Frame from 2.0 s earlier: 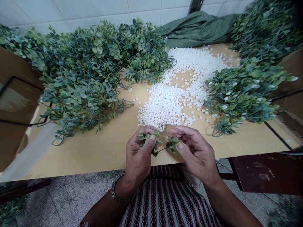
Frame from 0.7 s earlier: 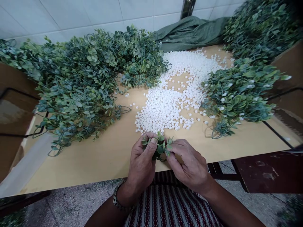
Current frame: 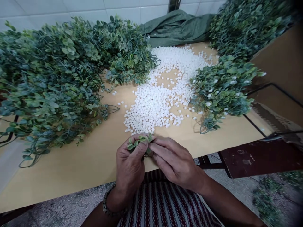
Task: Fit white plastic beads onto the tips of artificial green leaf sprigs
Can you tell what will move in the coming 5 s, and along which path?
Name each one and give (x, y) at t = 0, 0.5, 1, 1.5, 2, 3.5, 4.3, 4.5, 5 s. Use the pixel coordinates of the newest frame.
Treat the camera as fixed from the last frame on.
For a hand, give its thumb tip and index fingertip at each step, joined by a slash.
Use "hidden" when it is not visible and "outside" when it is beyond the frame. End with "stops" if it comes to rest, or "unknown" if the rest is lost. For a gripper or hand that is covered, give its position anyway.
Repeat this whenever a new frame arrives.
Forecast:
green artificial leaf sprig: (142, 144) (139, 144) (140, 144) (141, 145) (142, 145) (145, 148) (144, 150) (142, 150) (145, 148)
white plastic bead: hidden hidden hidden hidden (166, 130) (163, 139) (167, 146) (163, 141) (162, 143)
left hand: (150, 139)/(148, 139) (148, 138)/(145, 142) (149, 139)/(147, 140) (150, 143)/(147, 141) (154, 142)/(148, 142) (156, 141)/(154, 144) (163, 149)/(158, 151) (160, 146)/(156, 150) (162, 145)/(158, 149)
right hand: (159, 155)/(147, 146) (173, 126)/(170, 126) (171, 126)/(169, 128) (171, 128)/(168, 130) (169, 131)/(166, 133) (164, 140)/(165, 142) (166, 147)/(167, 147) (165, 143)/(165, 145) (164, 145)/(164, 147)

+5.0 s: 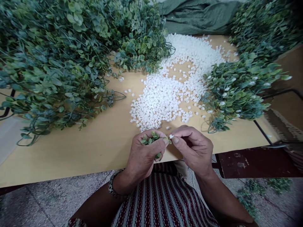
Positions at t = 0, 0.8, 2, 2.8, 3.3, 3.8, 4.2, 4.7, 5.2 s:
green artificial leaf sprig: (152, 140) (153, 140) (155, 140) (156, 140) (159, 144) (165, 145) (154, 141) (153, 142) (160, 145)
white plastic bead: (171, 137) (170, 140) (171, 139) (171, 139) (178, 151) (173, 153) (169, 155) (168, 158) (175, 164)
white plastic bead: (168, 127) (168, 127) (168, 127) (168, 127) (168, 127) (168, 127) (168, 126) (170, 130) (175, 136)
left hand: (171, 139)/(166, 143) (171, 139)/(165, 143) (171, 140)/(165, 143) (173, 139)/(167, 143) (167, 146)/(164, 141) (173, 146)/(171, 145) (162, 138)/(160, 140) (164, 139)/(161, 140) (170, 139)/(168, 144)
right hand: (172, 139)/(172, 141) (171, 145)/(167, 144) (174, 143)/(171, 144) (173, 143)/(170, 144) (182, 137)/(181, 137) (176, 143)/(176, 145) (175, 130)/(169, 128) (172, 131)/(171, 134) (175, 136)/(177, 140)

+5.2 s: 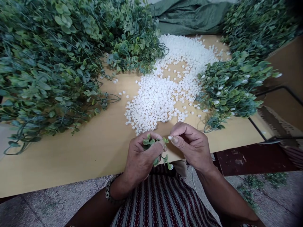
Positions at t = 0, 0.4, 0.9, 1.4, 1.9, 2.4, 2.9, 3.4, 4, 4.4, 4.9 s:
green artificial leaf sprig: (155, 148) (157, 146) (156, 145) (154, 145) (157, 146) (163, 148) (166, 148) (168, 150) (167, 146) (168, 149) (174, 149)
white plastic bead: (170, 137) (169, 137) (168, 136) (165, 137) (166, 137) (168, 136) (175, 139) (178, 145) (176, 141) (178, 142) (181, 142)
white plastic bead: hidden hidden hidden hidden hidden hidden (183, 127) (171, 133) (169, 128) (169, 133) (174, 131)
left hand: (165, 141)/(163, 147) (166, 141)/(165, 146) (164, 139)/(163, 146) (161, 141)/(160, 146) (164, 142)/(163, 144) (163, 137)/(162, 142) (169, 139)/(175, 143) (174, 139)/(168, 157) (168, 132)/(165, 149) (168, 136)/(165, 151) (173, 136)/(174, 143)
right hand: (170, 138)/(173, 142) (169, 137)/(171, 141) (169, 138)/(168, 141) (166, 141)/(164, 140) (176, 137)/(172, 135) (188, 123)/(184, 125) (184, 129)/(184, 130) (173, 134)/(175, 137) (172, 131)/(171, 133) (174, 136)/(169, 138) (176, 134)/(174, 133)

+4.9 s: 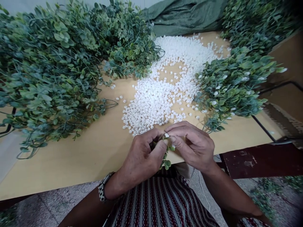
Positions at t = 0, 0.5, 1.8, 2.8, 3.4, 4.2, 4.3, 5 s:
green artificial leaf sprig: (165, 154) (165, 154) (210, 143) (216, 122) (232, 66) hidden hidden hidden
white plastic bead: (173, 147) (174, 148) (218, 135) hidden hidden hidden hidden hidden
white plastic bead: (167, 135) (167, 136) (183, 127) (190, 120) hidden hidden hidden hidden
left hand: (166, 140)/(167, 147) (164, 140)/(165, 149) (189, 126)/(186, 116) (168, 148)/(182, 137) (202, 129)/(209, 121) (160, 133)/(163, 123) (149, 146)/(151, 136) (116, 157)/(122, 148)
right hand: (169, 138)/(166, 138) (171, 139)/(169, 141) (226, 126)/(221, 127) (222, 137)/(222, 121) (232, 97)/(233, 86) (186, 87)/(183, 86) (182, 85)/(178, 87) (108, 106)/(109, 105)

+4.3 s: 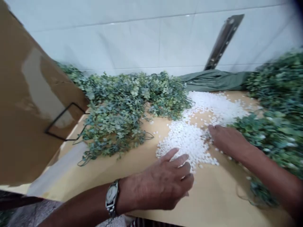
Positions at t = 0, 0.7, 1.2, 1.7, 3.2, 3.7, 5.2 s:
pale green artificial leaf sprig: (138, 137) (138, 137) (152, 145) (161, 161) (176, 170) (179, 176) (180, 175)
left hand: (188, 189)/(188, 178) (157, 189)/(162, 182) (160, 157)/(159, 146) (173, 159)/(168, 158) (190, 173)/(182, 171) (198, 178)/(190, 177) (197, 180)/(190, 180)
right hand: (216, 132)/(210, 132) (149, 136)/(148, 135) (159, 158)/(166, 161) (174, 176)/(175, 182) (202, 174)/(200, 176) (198, 179)/(200, 180) (200, 178)/(200, 179)

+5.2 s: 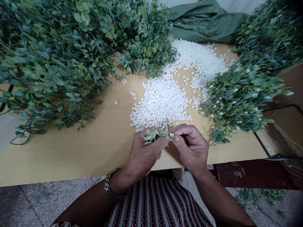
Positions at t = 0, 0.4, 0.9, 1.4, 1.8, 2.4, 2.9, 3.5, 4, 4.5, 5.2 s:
pale green artificial leaf sprig: (154, 136) (155, 138) (155, 137) (156, 137) (156, 138) (164, 141) (156, 141) (158, 138) (161, 143) stops
white plastic bead: (171, 135) (171, 138) (172, 138) (171, 137) (171, 137) (170, 144) (170, 151) (170, 149) (177, 154) (180, 159) (181, 156)
white plastic bead: hidden hidden hidden hidden hidden hidden hidden (180, 129) (178, 136) stops
left hand: (171, 138)/(163, 139) (169, 138)/(165, 143) (169, 141)/(163, 145) (169, 139)/(163, 146) (169, 136)/(166, 143) (179, 144)/(174, 147) (165, 134)/(164, 141) (172, 134)/(167, 136) (175, 136)/(172, 139) (173, 137)/(175, 143) (172, 137)/(173, 142)
right hand: (173, 136)/(173, 137) (173, 140)/(172, 140) (173, 142)/(172, 141) (172, 143)/(170, 140) (172, 142)/(169, 141) (176, 140)/(175, 140) (185, 125)/(181, 124) (181, 130)/(180, 132) (178, 138)/(181, 140) (181, 140)/(182, 142) (179, 140)/(181, 141)

